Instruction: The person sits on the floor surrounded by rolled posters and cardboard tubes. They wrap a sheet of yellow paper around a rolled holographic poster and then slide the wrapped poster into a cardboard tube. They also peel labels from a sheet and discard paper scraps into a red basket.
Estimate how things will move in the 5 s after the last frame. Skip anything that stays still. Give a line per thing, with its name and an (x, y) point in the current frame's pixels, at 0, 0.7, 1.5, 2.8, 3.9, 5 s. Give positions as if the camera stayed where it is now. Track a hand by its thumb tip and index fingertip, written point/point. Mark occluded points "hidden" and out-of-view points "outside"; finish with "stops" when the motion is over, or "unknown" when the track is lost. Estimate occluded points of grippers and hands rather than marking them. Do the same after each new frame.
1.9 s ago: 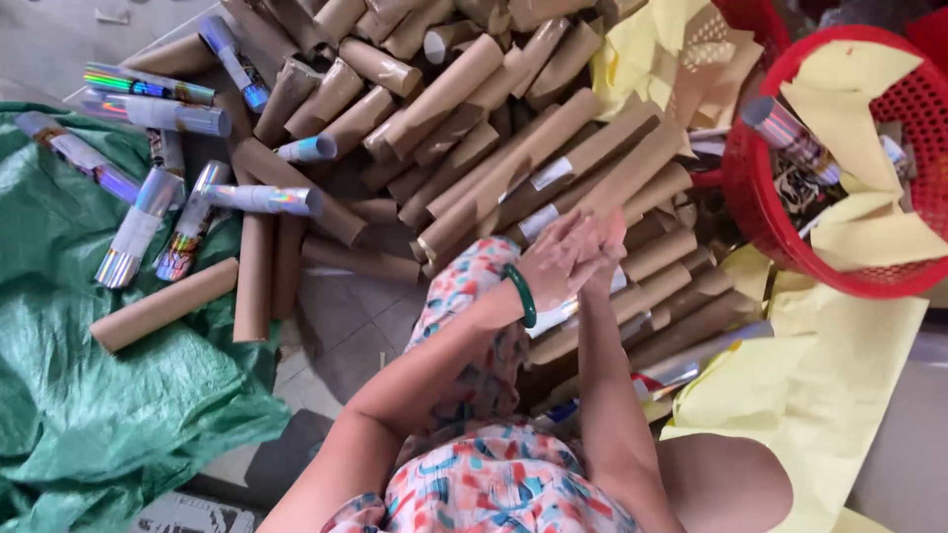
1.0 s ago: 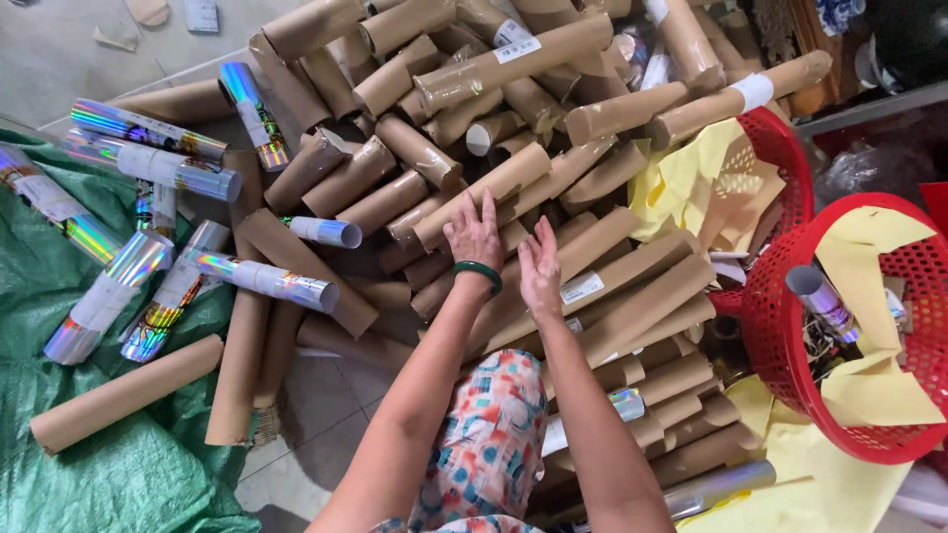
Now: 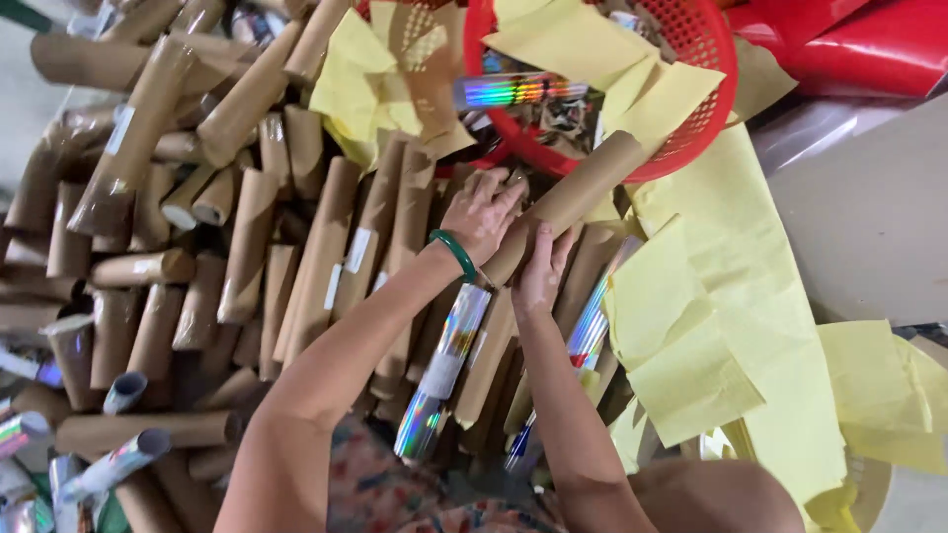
short brown cardboard tube: (563, 207) (625, 195) (582, 282) (554, 279) (554, 279) (618, 193)
short rolled holographic poster: (518, 90) (567, 105) (528, 261) (579, 270) (494, 257) (573, 176)
left hand: (512, 218)/(520, 186) (555, 157)/(552, 121) (509, 320)/(505, 325) (552, 319)/(525, 305) (524, 314)/(496, 305) (618, 186)/(591, 164)
right hand: (548, 230)/(565, 218) (619, 224)/(632, 205) (600, 299)/(586, 286) (604, 286)/(594, 264) (562, 298)/(590, 271) (680, 188)/(654, 170)

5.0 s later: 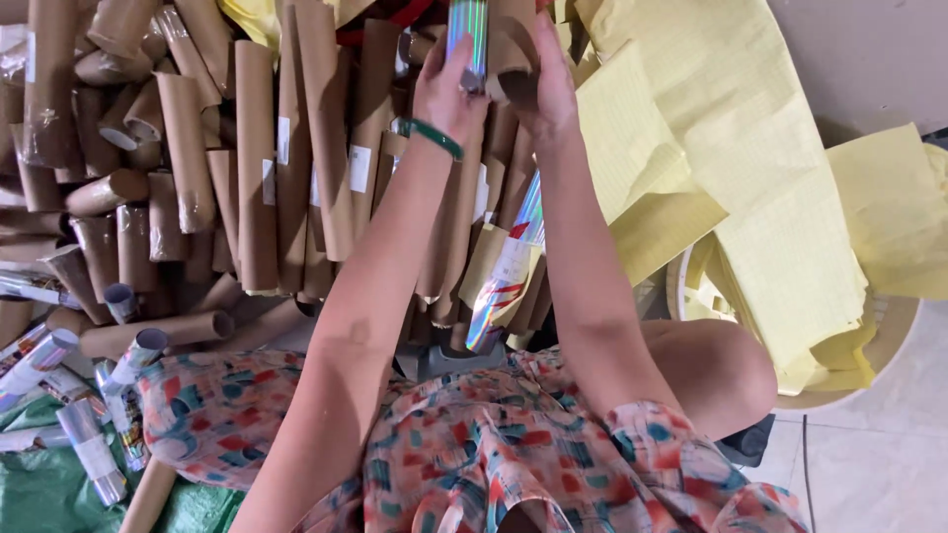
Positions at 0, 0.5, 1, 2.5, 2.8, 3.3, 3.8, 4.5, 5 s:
short brown cardboard tube: (511, 52) (517, 17) hidden hidden hidden hidden hidden hidden hidden
short rolled holographic poster: (467, 41) (471, 12) hidden hidden hidden hidden hidden hidden hidden
long rolled holographic poster with red and blue print: (511, 252) (511, 252) (511, 252) (456, 151) (467, 148) (466, 149) (460, 153) (464, 150) (474, 155)
creased yellow grid paper sheet: (637, 163) (637, 163) (637, 163) (634, 157) (640, 156) (620, 110) (686, 106) (710, 55) (710, 55)
small yellow paper scrap: (496, 269) (496, 269) (496, 269) (510, 187) (509, 193) (479, 210) stops
left hand: (466, 44)/(452, 23) outside (463, 16)/(471, 27) (454, 190)/(426, 160) (459, 195)/(431, 165) (457, 194)/(429, 165) (456, 197)/(427, 168) (459, 196)/(432, 166) (466, 207)/(440, 179)
right hand: (538, 29)/(523, 13) (531, 21)/(535, 1) (562, 79)/(561, 64) (559, 171)/(561, 156) (563, 177)/(597, 157) (602, 129)/(637, 106) (647, 108)/(697, 104) (565, 174)/(589, 141) (564, 167)/(608, 133)

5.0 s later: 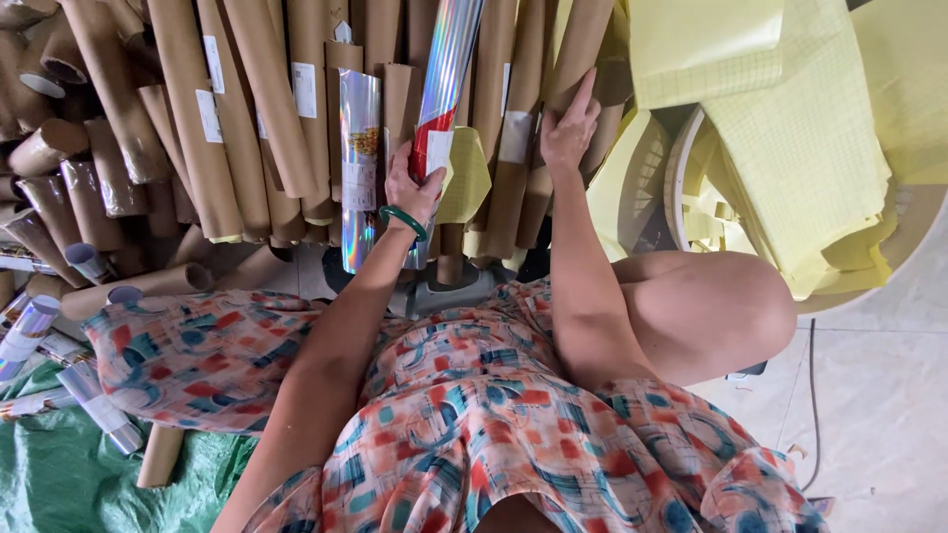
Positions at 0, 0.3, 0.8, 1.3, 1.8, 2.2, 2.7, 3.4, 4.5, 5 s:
long rolled holographic poster with red and blue print: (438, 118) (441, 117) (422, 111) (409, 103) (371, 118) (357, 107) (375, 94) outside outside outside
long cardboard tube with white label: (517, 133) (528, 127) (480, 141) (461, 112) (480, 205) stops
left hand: (442, 171)/(411, 141) (446, 163)/(415, 135) (436, 159)/(401, 134) (437, 157)/(400, 134) (409, 154)/(399, 150) (405, 159)/(380, 136) (441, 187)/(403, 147) (510, 127)/(480, 73) (495, 47)/outside (455, 61)/(440, 22)
right hand: (550, 112)/(598, 68) (538, 75)/(580, 14) (501, 110)/(520, 69) (500, 96)/(527, 56) (414, 116)/(426, 83) (392, 108)/(391, 82) (405, 78)/(400, 50) outside outside (587, 28)/outside

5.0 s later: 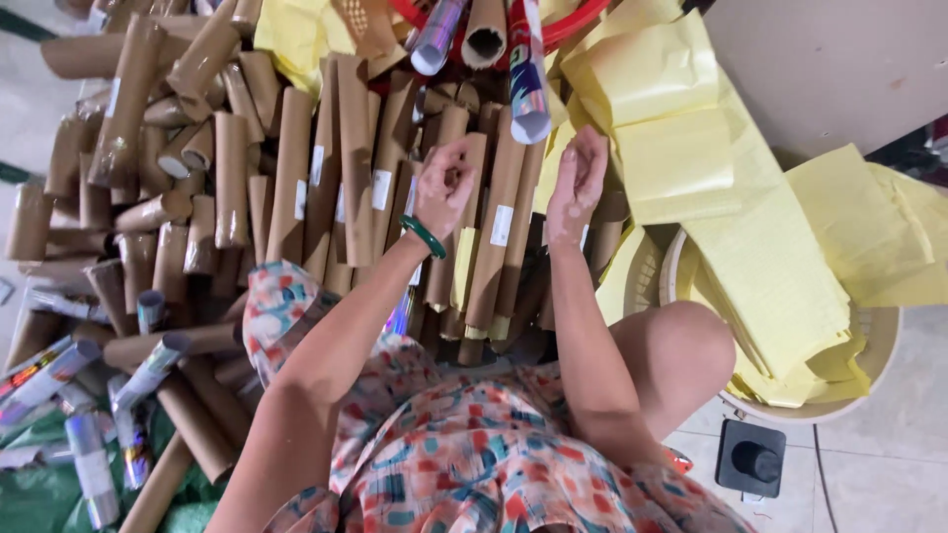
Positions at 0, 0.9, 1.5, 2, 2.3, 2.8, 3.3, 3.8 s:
short brown cardboard tube: (484, 30) (484, 30) (471, 54) (416, 48) (362, 54) (340, 63) (268, 31) (268, 31)
short rolled holographic poster: (438, 33) (438, 33) (392, 150) (441, 109) (463, 91) (463, 91) (464, 103) (460, 107)
long rolled holographic poster with red and blue print: (526, 62) (513, 23) (520, 46) (464, 60) (413, 64) (385, 67) (350, 70) (350, 70)
left hand: (471, 165)/(464, 138) (465, 118)/(449, 55) (451, 117)/(445, 79) (427, 114)/(398, 90) (395, 129)/(355, 86) (375, 124)/(339, 98) (434, 132)/(438, 96) (443, 161)/(422, 90)
right hand: (572, 152)/(589, 130) (492, 109)/(529, 58) (505, 117)/(519, 101) (451, 150)/(468, 109) (425, 157)/(442, 105) (413, 156)/(422, 97) (466, 111)/(492, 79) (460, 98)/(472, 97)

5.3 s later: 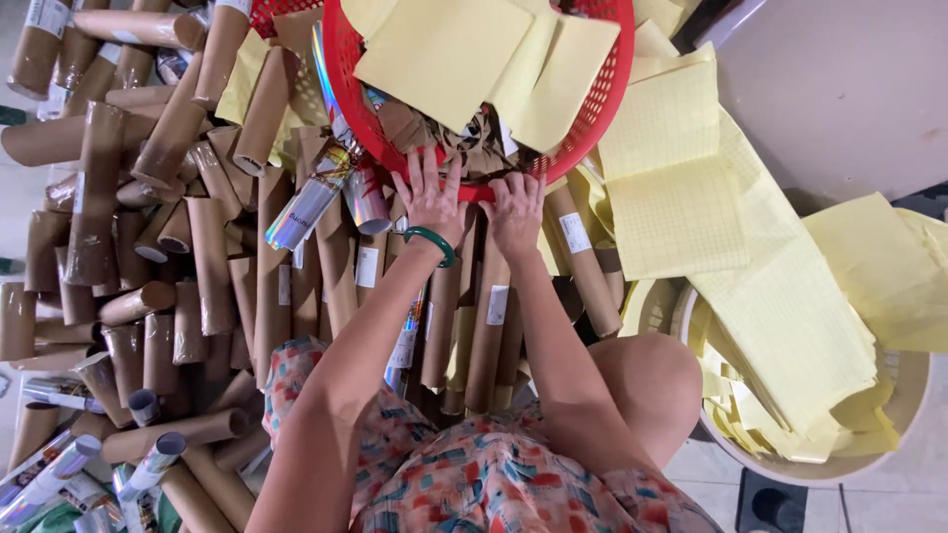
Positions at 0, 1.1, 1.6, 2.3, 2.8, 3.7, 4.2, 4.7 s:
bunch of yellow paper pieces: (481, 62) (533, 17) (462, 64) (347, 126) (448, 120) (601, 127) (531, 241) (531, 241)
left hand: (463, 204)/(456, 154) (501, 126)/(499, 94) (471, 161)/(449, 136) (389, 174)/(386, 163) (473, 190)/(418, 136) (465, 166)/(454, 137) (463, 201)/(457, 177) (580, 222)/(591, 193)
right hand: (481, 200)/(492, 182) (517, 155)/(533, 133) (472, 178)/(469, 157) (426, 176)/(443, 143) (509, 185)/(506, 176) (611, 193)/(635, 202) (622, 195)/(637, 186) (623, 212)/(648, 193)

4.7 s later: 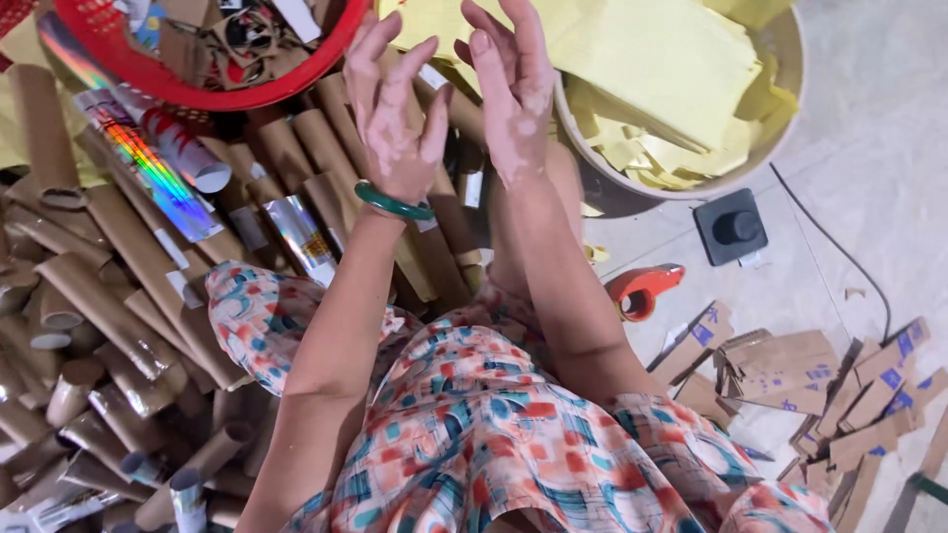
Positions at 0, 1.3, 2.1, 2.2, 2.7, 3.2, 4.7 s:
left hand: (442, 86)/(428, 43) (511, 96)/outside (657, 295)/(671, 246) (665, 304)/(685, 256) (652, 313)/(681, 272) (693, 314)/(737, 274) (290, 296)/(198, 298)
right hand: (483, 42)/outside (531, 89)/outside (691, 298)/(775, 299) (708, 310)/(794, 313) (720, 328)/(768, 325) (743, 304)/(805, 300) (591, 140)/(682, 93)

